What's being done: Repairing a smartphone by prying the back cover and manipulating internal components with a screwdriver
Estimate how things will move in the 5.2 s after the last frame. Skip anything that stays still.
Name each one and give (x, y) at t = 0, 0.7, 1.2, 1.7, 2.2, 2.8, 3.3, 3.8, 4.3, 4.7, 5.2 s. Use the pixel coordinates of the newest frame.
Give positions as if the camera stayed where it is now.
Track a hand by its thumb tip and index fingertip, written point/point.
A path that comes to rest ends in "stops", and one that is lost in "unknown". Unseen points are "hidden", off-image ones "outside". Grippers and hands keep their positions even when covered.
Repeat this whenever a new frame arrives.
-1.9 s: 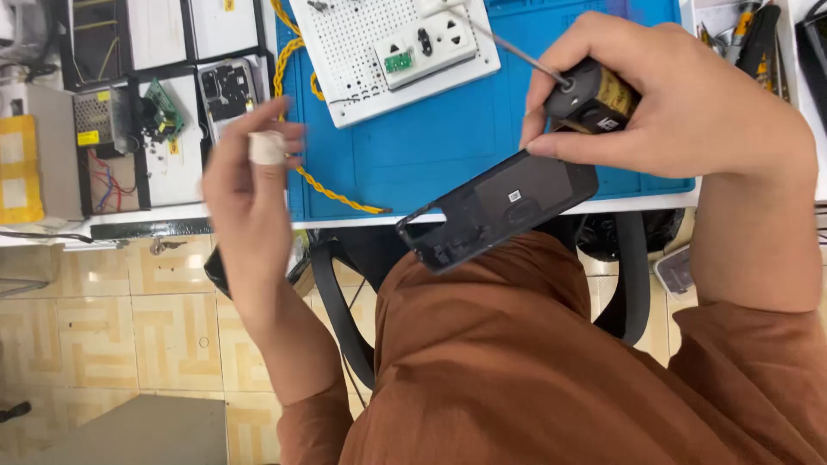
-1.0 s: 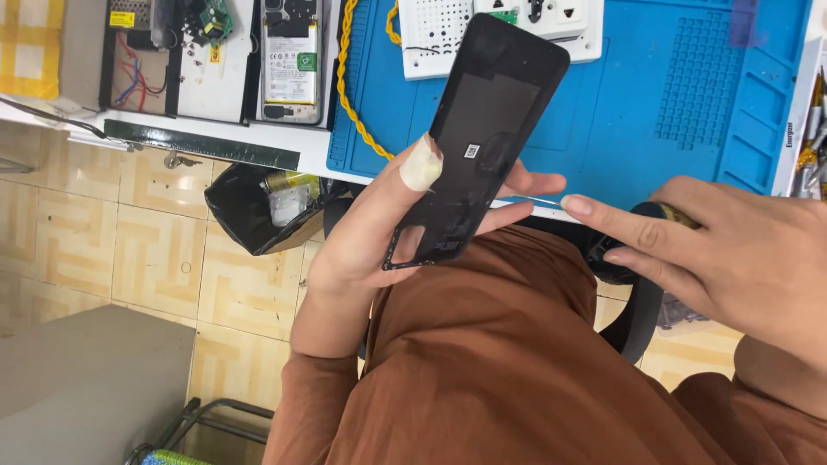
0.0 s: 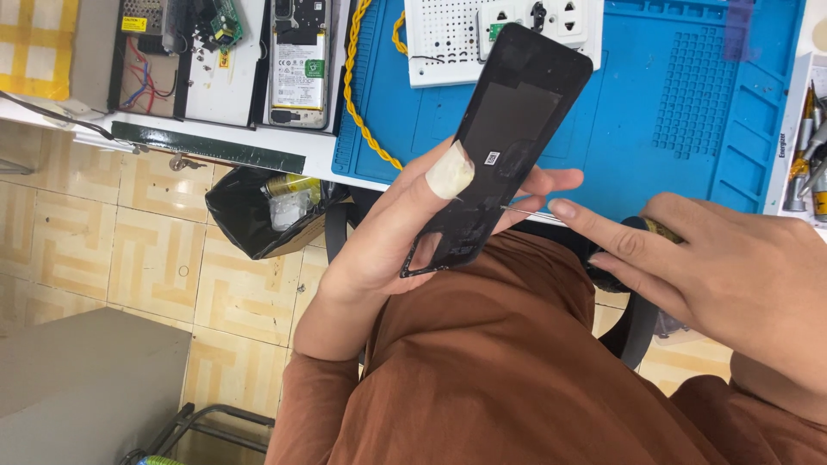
black phone back cover: (499, 150) (503, 146) (505, 146) (508, 147) (508, 145) (511, 144) (514, 141) (497, 128) (406, 113) (403, 116) (399, 117)
black and gold electric screwdriver tool: (625, 238) (626, 237) (624, 238) (628, 237) (627, 238) (628, 239) (628, 241) (615, 243) (529, 270) (529, 271) (520, 275)
left hand: (474, 159)/(547, 180) (472, 158)/(550, 169) (476, 156)/(552, 180) (480, 143)/(563, 186) (486, 143)/(566, 185) (484, 144)/(567, 184) (486, 141)/(562, 163) (443, 120)/(549, 150) (333, 127)/(450, 74) (332, 131)/(443, 81) (332, 137)/(440, 84)
right hand: (613, 261)/(570, 208) (612, 260)/(570, 202) (610, 263)/(567, 207) (613, 260)/(575, 201) (612, 265)/(572, 204) (614, 260)/(576, 205) (612, 264)/(575, 206) (589, 254)/(574, 193) (508, 280)/(506, 224) (507, 281)/(507, 225) (500, 285)/(495, 228)

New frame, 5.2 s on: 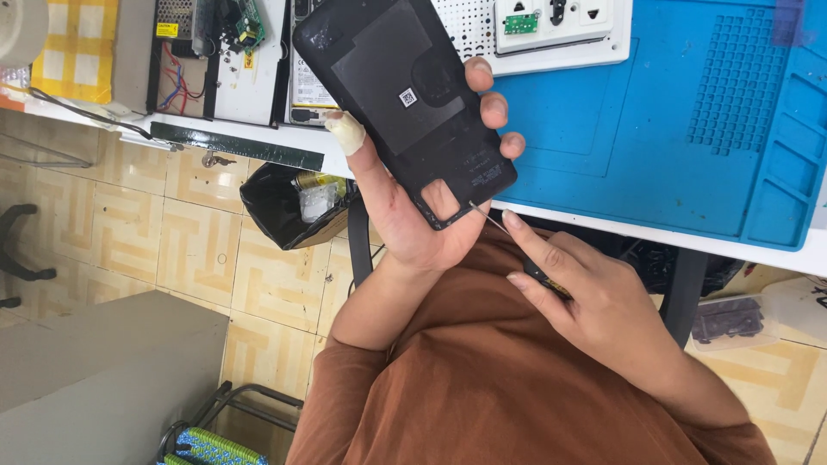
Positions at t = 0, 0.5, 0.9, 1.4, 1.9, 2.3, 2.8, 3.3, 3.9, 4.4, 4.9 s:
black phone back cover: (407, 103) (401, 108) (397, 109) (365, 123) (353, 146) (346, 152) (341, 158) (325, 201) (321, 214) (328, 215) (332, 220)
black and gold electric screwdriver tool: (539, 269) (531, 273) (525, 277) (515, 279) (509, 279) stops
left hand: (341, 125)/(449, 67) (332, 136)/(442, 70) (332, 154)/(437, 78) (350, 119)/(378, 70) (331, 122)/(347, 84) (321, 135)/(335, 94) (310, 142)/(327, 98) (308, 193)/(324, 148) (332, 272)/(325, 166) (326, 196)/(331, 167) (452, 196)/(322, 174)
right hand: (517, 279)/(512, 218) (507, 284)/(505, 222) (500, 287)/(497, 225) (492, 290)/(487, 228) (487, 294)/(484, 226) stops

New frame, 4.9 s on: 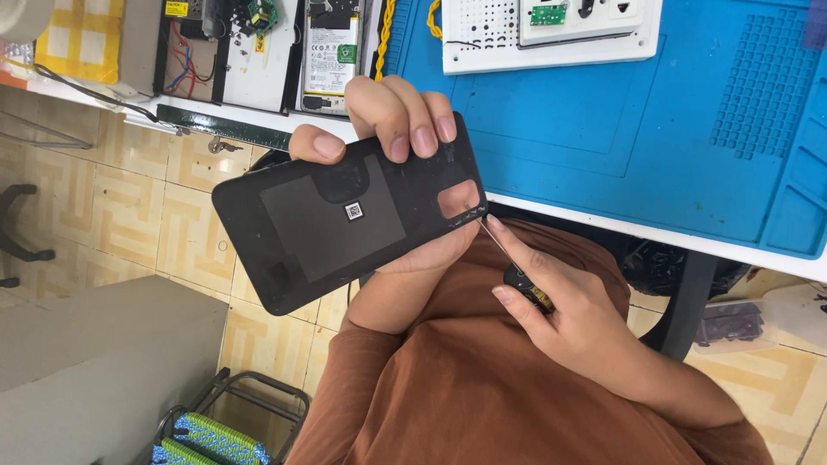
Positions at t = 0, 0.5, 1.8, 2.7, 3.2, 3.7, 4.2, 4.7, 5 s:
black phone back cover: (351, 208) (355, 191) (359, 178) (372, 156) (372, 143) (378, 142) (465, 148) (522, 136) (545, 126)
black and gold electric screwdriver tool: (521, 280) (520, 275) (518, 281) (519, 284) (519, 282) (519, 282) (622, 242) (625, 258) (595, 282)
left hand: (477, 187)/(344, 159) (330, 203)/(377, 138) (325, 160)/(387, 150) (334, 171)/(399, 134) (343, 141)/(402, 125) (352, 128)/(406, 125) (445, 199)/(472, 126) (532, 151)/(393, 94) (546, 143)/(511, 59)
right hand: (501, 292)/(497, 226) (502, 289)/(502, 223) (497, 292)/(495, 229) (498, 294)/(496, 230) (499, 293)/(496, 230) (497, 292)/(497, 230) (610, 226)/(599, 163) (662, 235)/(603, 210) (622, 262)/(575, 256)

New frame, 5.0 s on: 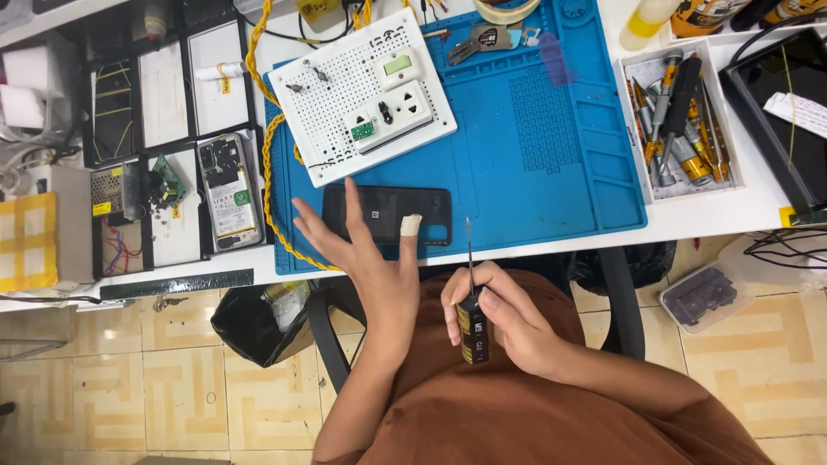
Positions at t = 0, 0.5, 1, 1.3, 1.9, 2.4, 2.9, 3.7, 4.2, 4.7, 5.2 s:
black phone back cover: (386, 214) (386, 214) (386, 214) (386, 214) (386, 214) (386, 214) (386, 214) (391, 221) (391, 228) (379, 237) (379, 237)
black and gold electric screwdriver tool: (473, 316) (492, 271) (495, 305) (488, 314) (484, 301) (489, 306) (416, 321) (352, 315) (373, 314) (359, 299) (390, 269)
left hand: (410, 220)/(345, 178) (484, 303)/(463, 240) (479, 330)/(501, 284) (469, 335)/(495, 295) (480, 330)/(473, 292) (473, 329)/(488, 316) (396, 354)/(415, 336) (336, 347)/(378, 307) (354, 347)/(395, 309) (349, 324)/(373, 301) (385, 320)/(388, 270)
right hand: (483, 293)/(453, 300) (520, 241)/(499, 259) (545, 218)/(538, 254) (535, 230)/(519, 252) (541, 213)/(523, 233) (561, 207)/(539, 219) (602, 218)/(577, 224) (444, 239)/(439, 231) (438, 248)/(434, 242) (644, 225)/(648, 223) (326, 407)/(301, 396)

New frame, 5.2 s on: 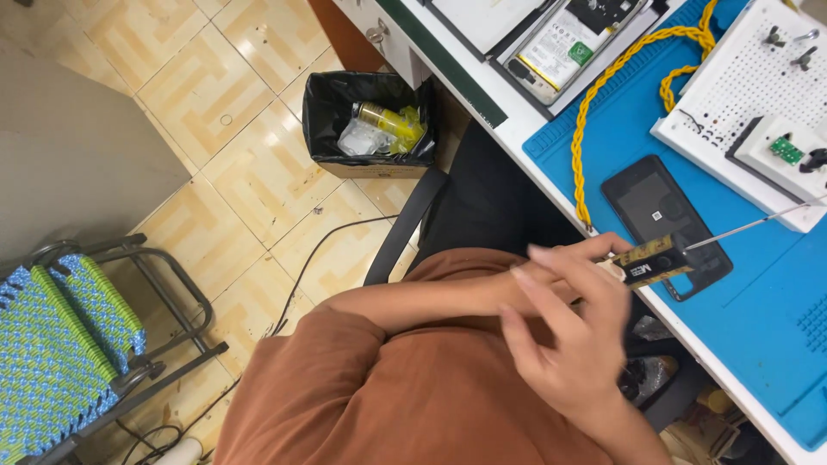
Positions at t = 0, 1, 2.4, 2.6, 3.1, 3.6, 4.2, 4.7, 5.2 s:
black phone back cover: (663, 223) (662, 236) (696, 125) (714, 137) (704, 141) (717, 109) (696, 128) (698, 135) (693, 135)
black and gold electric screwdriver tool: (653, 261) (783, 358) (619, 346) (609, 348) (600, 348) (655, 358) (615, 335) stops
left hand: (601, 289)/(626, 252) (632, 246)/(693, 203) (587, 138)/(816, 88) (613, 162)/outside (604, 159)/outside (638, 104)/(781, 125) (606, 140)/(800, 93) (606, 161)/(811, 105) (594, 142)/(811, 109)
right hand: (508, 298)/(520, 274) (811, 351)/(772, 321) (594, 347)/(624, 297) (578, 353)/(607, 302) (572, 351)/(600, 299) (627, 389)/(696, 279) (591, 345)/(618, 283) stops

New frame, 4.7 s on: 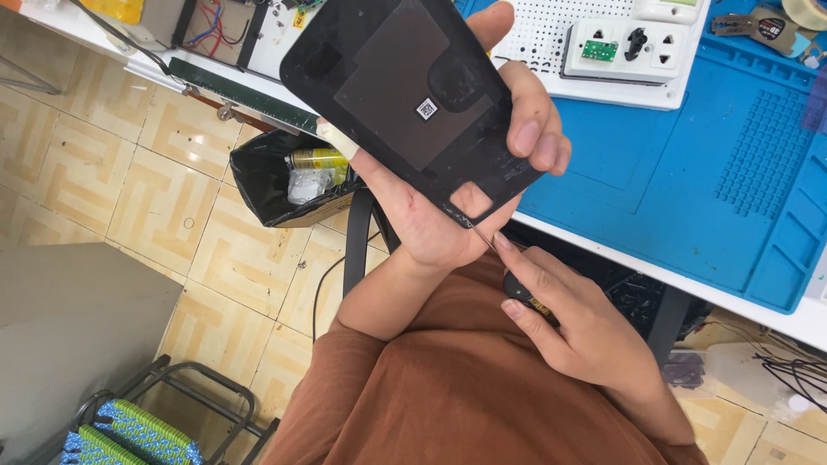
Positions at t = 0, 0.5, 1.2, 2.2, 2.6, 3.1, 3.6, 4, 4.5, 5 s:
black phone back cover: (419, 101) (419, 101) (410, 102) (359, 204) (365, 203) (377, 201) (392, 196) (450, 165) (591, 146) (592, 143)
black and gold electric screwdriver tool: (522, 289) (522, 291) (523, 292) (515, 301) (513, 302) (511, 304) (510, 306) (602, 252) (711, 205) (686, 221)
left hand: (351, 164)/(502, 24) (342, 148)/(497, 29) (339, 169)/(492, 26) (323, 266)/(364, 129) (355, 179)/(368, 126) (338, 259)/(383, 127) (375, 200)/(403, 125) (424, 114)/(479, 155) (417, 68)/(581, 105) (470, 61)/(500, 143)
right hand: (511, 304)/(501, 241) (509, 307)/(499, 241) (509, 306)/(498, 237) (500, 317)/(494, 248) (499, 319)/(493, 248) (496, 323)/(490, 251) (496, 325)/(491, 255) (579, 245)/(601, 195) (676, 164)/(732, 143) (666, 192)/(717, 134)

